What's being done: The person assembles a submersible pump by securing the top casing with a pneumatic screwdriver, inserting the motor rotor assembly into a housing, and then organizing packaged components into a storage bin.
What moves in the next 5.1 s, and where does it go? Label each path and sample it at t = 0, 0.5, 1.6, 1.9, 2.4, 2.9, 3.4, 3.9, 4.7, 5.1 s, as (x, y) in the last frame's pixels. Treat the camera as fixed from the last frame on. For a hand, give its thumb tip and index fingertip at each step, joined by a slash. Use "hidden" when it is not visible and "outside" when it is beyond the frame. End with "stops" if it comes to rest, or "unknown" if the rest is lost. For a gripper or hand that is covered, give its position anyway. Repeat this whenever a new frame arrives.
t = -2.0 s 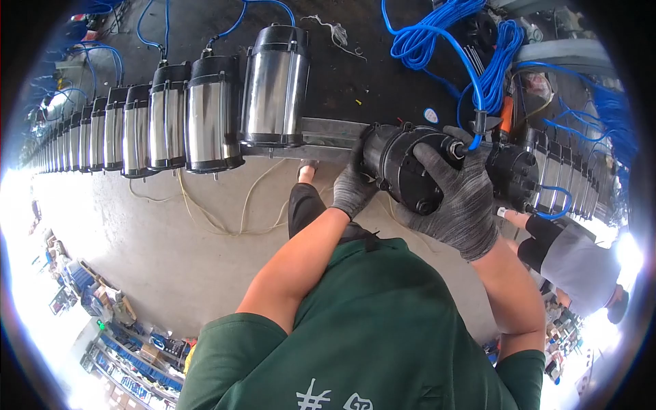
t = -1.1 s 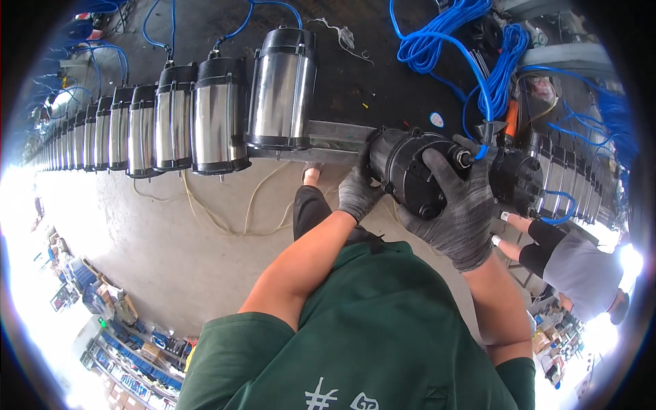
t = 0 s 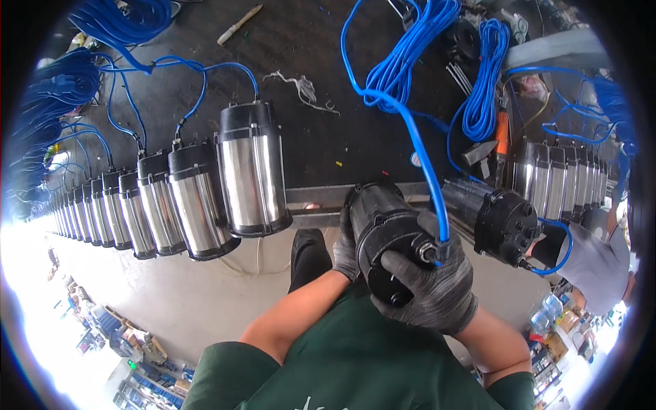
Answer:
submersible pump with black cap and blue cable: (390, 238) (388, 240) (380, 221) (391, 221) (393, 216) (388, 215) (390, 214) (391, 222) (393, 227) (398, 214)
hammer with dark handle: (482, 156) (482, 156) (497, 221) (565, 214) (540, 334) (485, 296) (476, 294) (425, 266) (420, 269) (503, 317)
left hand: (369, 220)/(381, 206) (370, 233)/(388, 209) (381, 251)/(377, 192) (393, 246)/(386, 190) (398, 237)/(387, 184) (398, 239)/(387, 187) (400, 240)/(386, 180) (398, 242)/(382, 183) (409, 238)/(393, 176) (406, 227)/(403, 183)
right hand: (388, 294)/(387, 255) (384, 294)/(386, 256) (490, 203)/(483, 200) (542, 231)/(536, 231) (522, 315)/(536, 297) (477, 289)/(493, 269) (468, 289)/(485, 272) (428, 278)/(448, 254) (423, 284)/(439, 256) (485, 314)/(509, 288)

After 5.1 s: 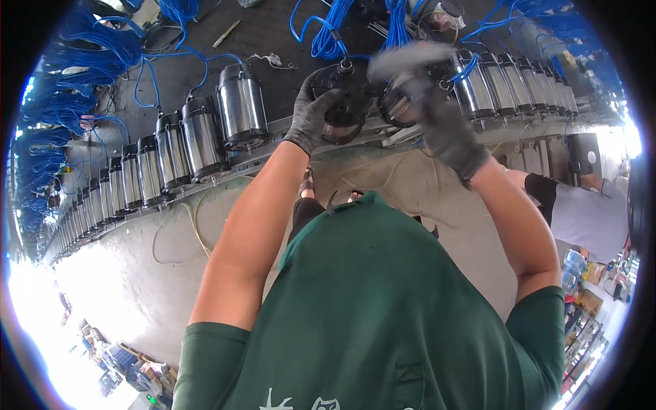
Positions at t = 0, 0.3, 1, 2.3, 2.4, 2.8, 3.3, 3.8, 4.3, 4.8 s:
submersible pump with black cap and blue cable: (339, 100) (338, 101) (335, 102) (331, 108) (321, 109) (312, 112) stops
hammer with dark handle: (415, 80) (441, 45) (391, 86) (398, 116) (384, 115) (346, 93) stops
long steel bolts: (374, 30) (374, 30) (374, 30) (374, 30) (374, 30) (374, 30) (377, 32) (372, 52) (360, 35) (332, 54)
left hand: (338, 92)/(330, 73) (333, 96)/(322, 74) (335, 96)/(327, 76) (322, 113)/(305, 78) (314, 116)/(295, 83) (254, 70)/(245, 50) (357, 47)/(363, 48) (364, 56)/(365, 52) (340, 44)/(336, 44) (346, 65)/(359, 79)
right hand: (411, 98)/(419, 77) (423, 85)/(429, 69) (402, 113)/(413, 105) (397, 145)/(403, 135) (380, 143)/(383, 130) (347, 125)/(349, 111) (393, 207)/(399, 200) (377, 248)/(381, 244) (393, 193)/(397, 186) (358, 89)/(347, 70)

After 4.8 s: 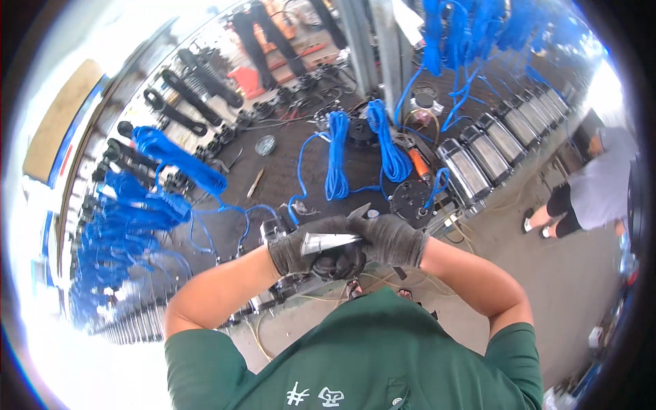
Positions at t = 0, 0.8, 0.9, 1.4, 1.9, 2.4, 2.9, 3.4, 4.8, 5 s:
submersible pump with black cap and blue cable: (338, 260) (338, 260) (338, 260) (338, 260) (338, 260) (338, 260) (338, 260) (338, 260) (329, 246) (330, 244)
long steel bolts: (328, 242) (279, 242) (263, 242) (292, 231) (319, 238) (291, 274) (312, 281) hidden hidden hidden
long steel bolts: hidden (369, 237) (381, 232) (404, 262) (399, 259) (369, 260) (383, 217) (337, 207) hidden hidden
left hand: (345, 234)/(357, 239) (277, 241)/(280, 235) (260, 239)/(261, 232) (287, 232)/(282, 226) (313, 244)/(312, 236) (295, 276)/(293, 271) (321, 281)/(317, 275) (321, 281)/(305, 264) (324, 263)/(318, 260) (327, 262)/(321, 259)
right hand: (360, 244)/(349, 230) (361, 240)/(352, 250) (369, 244)/(361, 250) (383, 269)/(386, 264) (379, 261)/(380, 258) (370, 266)/(371, 262) (365, 237)/(365, 232) (339, 225)/(337, 220) (351, 237)/(348, 233) (356, 235)/(352, 230)

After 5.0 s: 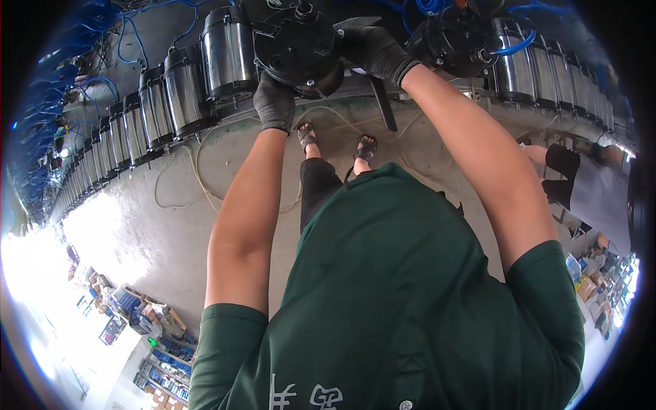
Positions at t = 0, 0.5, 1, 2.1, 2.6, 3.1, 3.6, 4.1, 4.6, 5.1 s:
submersible pump with black cap and blue cable: (300, 51) (295, 52) (298, 54) (301, 55) (301, 55) (301, 55) (301, 55) (300, 56) (309, 52) (318, 52)
orange pneumatic screwdriver: (461, 11) (461, 11) (461, 11) (461, 11) (453, 9) (580, 73) hidden outside outside outside
left hand: (288, 78)/(280, 72) (283, 81)/(276, 74) (286, 80)/(278, 74) (235, 85)/(236, 80) (242, 87)/(243, 81) (248, 80)/(245, 73) (252, 70)/(250, 68) (282, 24)/(285, 16) (304, 14)/(319, 14) (317, 31)/(330, 21)
right hand: (343, 50)/(340, 42) (336, 49)/(332, 44) (341, 50)/(340, 45) (523, 41)/(516, 42) (450, 21)/(456, 8) (595, 80)/(572, 55) unknown

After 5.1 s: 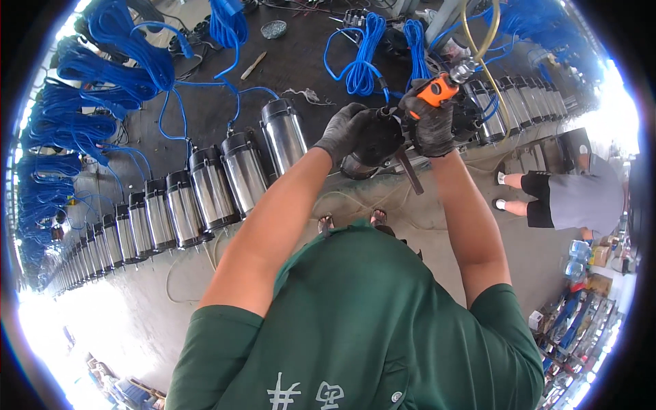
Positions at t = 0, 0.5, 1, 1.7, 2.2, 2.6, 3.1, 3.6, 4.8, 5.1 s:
submersible pump with black cap and blue cable: (372, 140) (372, 143) (362, 154) (361, 154) (357, 156) (369, 139) (357, 132) (351, 136) (367, 135) (385, 141)
orange pneumatic screwdriver: (436, 93) (465, 95) (387, 109) (377, 102) (372, 97) (407, 86) (440, 108) (411, 113) (424, 118) (451, 135)
left hand: (368, 124)/(374, 115) (378, 115)/(377, 112) (384, 128)/(388, 108) (381, 127)/(385, 109) (376, 115)/(378, 100) (342, 165)/(336, 157) (364, 174)/(355, 174) (366, 175)/(358, 172) (382, 162)/(334, 153) (367, 166)/(347, 152)
right hand: (406, 102)/(412, 83) (432, 93)/(432, 80) (353, 123)/(360, 95) (344, 124)/(349, 102) (342, 124)/(343, 98) (379, 105)/(365, 75) (421, 125)/(404, 99) (395, 141)/(380, 119) (408, 126)/(394, 110) (431, 136)/(430, 111)

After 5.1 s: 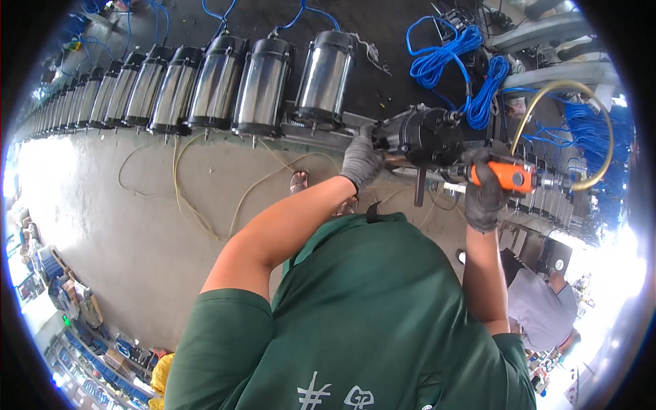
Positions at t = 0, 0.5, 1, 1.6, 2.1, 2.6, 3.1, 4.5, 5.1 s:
submersible pump with black cap and blue cable: (418, 137) (421, 146) (415, 150) (413, 150) (417, 147) (423, 143) (419, 131) (413, 114) (406, 105)
orange pneumatic screwdriver: (501, 176) (533, 137) (495, 102) (482, 95) (481, 90) (484, 89) (492, 75) (469, 96) hidden
left hand: (386, 149)/(375, 124) (386, 126)/(390, 119) (383, 128)/(391, 123) (389, 126)/(388, 125) (372, 159)/(377, 144) (386, 163)/(379, 125) (394, 163)/(371, 132) (414, 81)/(415, 76) (422, 96)/(406, 61)
right hand: (481, 164)/(493, 141) (515, 118)/(517, 100) (466, 84)/(486, 75) (450, 84)/(463, 73) (455, 79)/(470, 68) (458, 78)/(467, 67) (465, 84)/(455, 66) (484, 70)/(477, 61) (470, 42)/(477, 38)

